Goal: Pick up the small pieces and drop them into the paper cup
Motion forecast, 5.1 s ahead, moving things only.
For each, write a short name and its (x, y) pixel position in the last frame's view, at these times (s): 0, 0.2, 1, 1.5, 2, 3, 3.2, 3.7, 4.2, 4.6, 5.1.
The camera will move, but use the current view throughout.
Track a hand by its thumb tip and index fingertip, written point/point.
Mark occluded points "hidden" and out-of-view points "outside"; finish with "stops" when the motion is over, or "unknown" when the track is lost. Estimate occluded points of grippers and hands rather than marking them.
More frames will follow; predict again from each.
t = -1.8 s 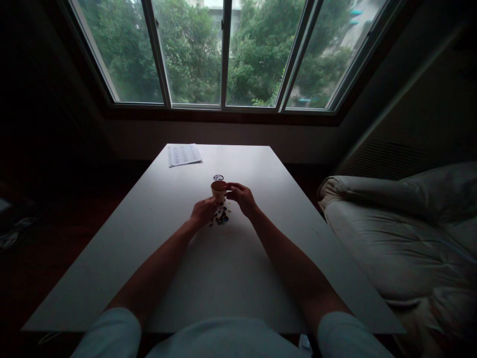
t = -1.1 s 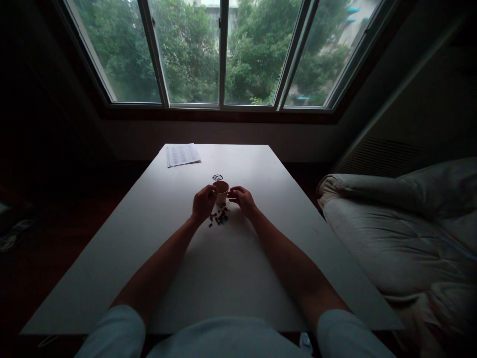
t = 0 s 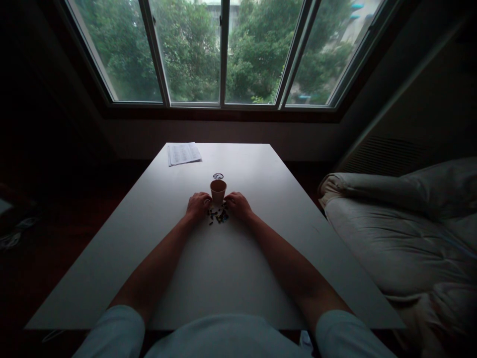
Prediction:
left hand: (210, 202)/(213, 200) (210, 203)/(213, 201) (211, 205)/(217, 203) (212, 205)/(216, 203) (225, 218)/(222, 210) (212, 207)/(211, 204) (215, 213)/(214, 207) (212, 217)/(216, 208) (211, 214)/(211, 208) (210, 214)/(212, 206) (207, 213)/(210, 204)
right hand: (228, 201)/(224, 201) (226, 204)/(222, 204) (225, 205)/(219, 204) (230, 199)/(225, 199) (234, 197)/(229, 196) (224, 210)/(223, 205) (223, 214)/(221, 206) (223, 210)/(221, 204) (226, 205)/(226, 201) (231, 202)/(226, 201) (226, 207)/(224, 203)

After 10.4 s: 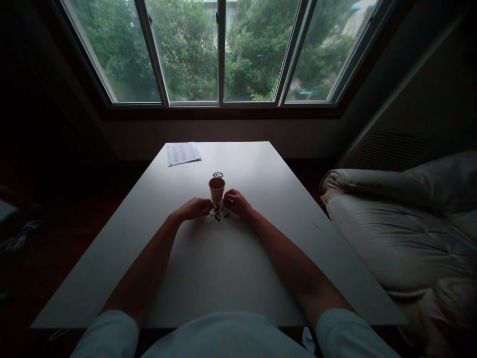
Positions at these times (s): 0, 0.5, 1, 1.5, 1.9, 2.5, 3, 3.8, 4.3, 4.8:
left hand: (208, 213)/(211, 210) (208, 216)/(213, 214) (210, 216)/(212, 217) (207, 210)/(209, 210) (206, 203)/(209, 203) (209, 204)/(209, 203) (209, 202)/(211, 201) (205, 188)/(205, 187) (209, 184)/(213, 179) (214, 184)/(220, 179)
right hand: (225, 204)/(223, 203) (224, 209)/(221, 207) (226, 199)/(225, 198) (228, 197)/(227, 196) (224, 202)/(223, 200) (231, 192)/(231, 191) (233, 184)/(230, 181) (236, 185)/(235, 183) (236, 188)/(235, 188) (236, 189)/(235, 189)

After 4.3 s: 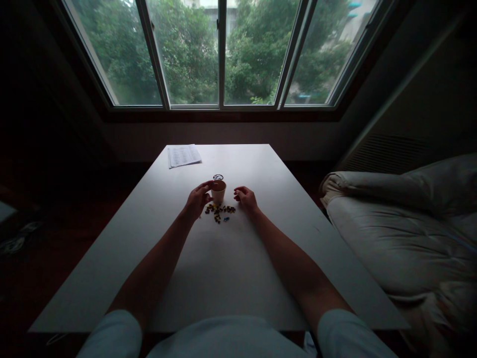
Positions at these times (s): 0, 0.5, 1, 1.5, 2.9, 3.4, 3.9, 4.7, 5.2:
left hand: (210, 187)/(214, 182) (215, 187)/(220, 182) (219, 211)/(217, 214) (221, 218)/(221, 217) (223, 215)/(224, 213) (223, 216)/(226, 214) (222, 218)/(226, 214) (223, 219)/(227, 215) (223, 212)/(225, 210)
right hand: (237, 191)/(235, 191) (236, 192)/(235, 192) (231, 216)/(231, 214) (231, 218)/(227, 218) (232, 201)/(232, 200) (236, 194)/(236, 193) (235, 189)/(232, 187) (225, 186)/(222, 183) (238, 187)/(235, 187)

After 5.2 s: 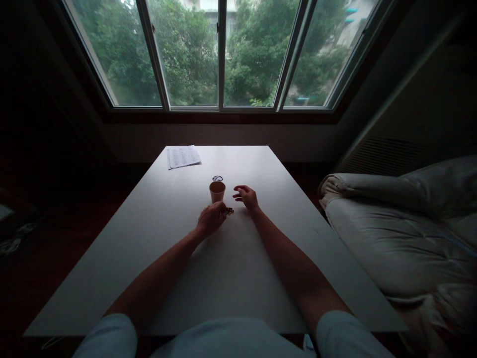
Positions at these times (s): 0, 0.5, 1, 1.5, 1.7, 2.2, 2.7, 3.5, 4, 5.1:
left hand: (223, 214)/(225, 212) (219, 203)/(217, 199) (211, 196)/(216, 188) (208, 195)/(217, 186) (208, 194)/(216, 186) (202, 194)/(206, 190) (202, 200)/(204, 198) (209, 207)/(211, 206) (209, 207)/(211, 206) (211, 209)/(215, 209)
right hand: (238, 189)/(236, 189) (238, 192)/(236, 192) (238, 193)/(235, 194) (237, 193)/(235, 194) (237, 194)/(235, 194) (235, 197)/(233, 196) (234, 200)/(231, 200) (231, 210)/(229, 207) (232, 208)/(230, 207) (236, 201)/(232, 199)

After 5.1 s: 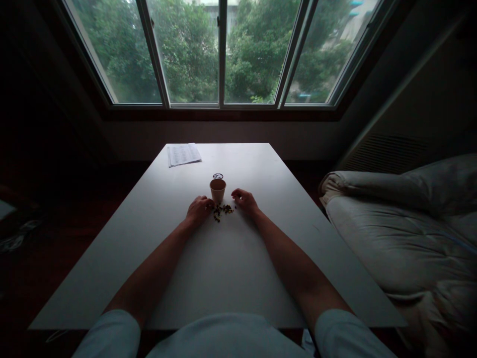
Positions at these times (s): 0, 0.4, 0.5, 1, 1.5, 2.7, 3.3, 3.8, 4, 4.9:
left hand: (211, 206)/(215, 207) (216, 208)/(219, 207) (218, 209)/(222, 207) (225, 216)/(231, 212) (229, 215)/(232, 210) (228, 213)/(226, 216) (227, 211)/(227, 213) (224, 211)/(228, 211) (224, 211)/(228, 212) (223, 209)/(226, 207)

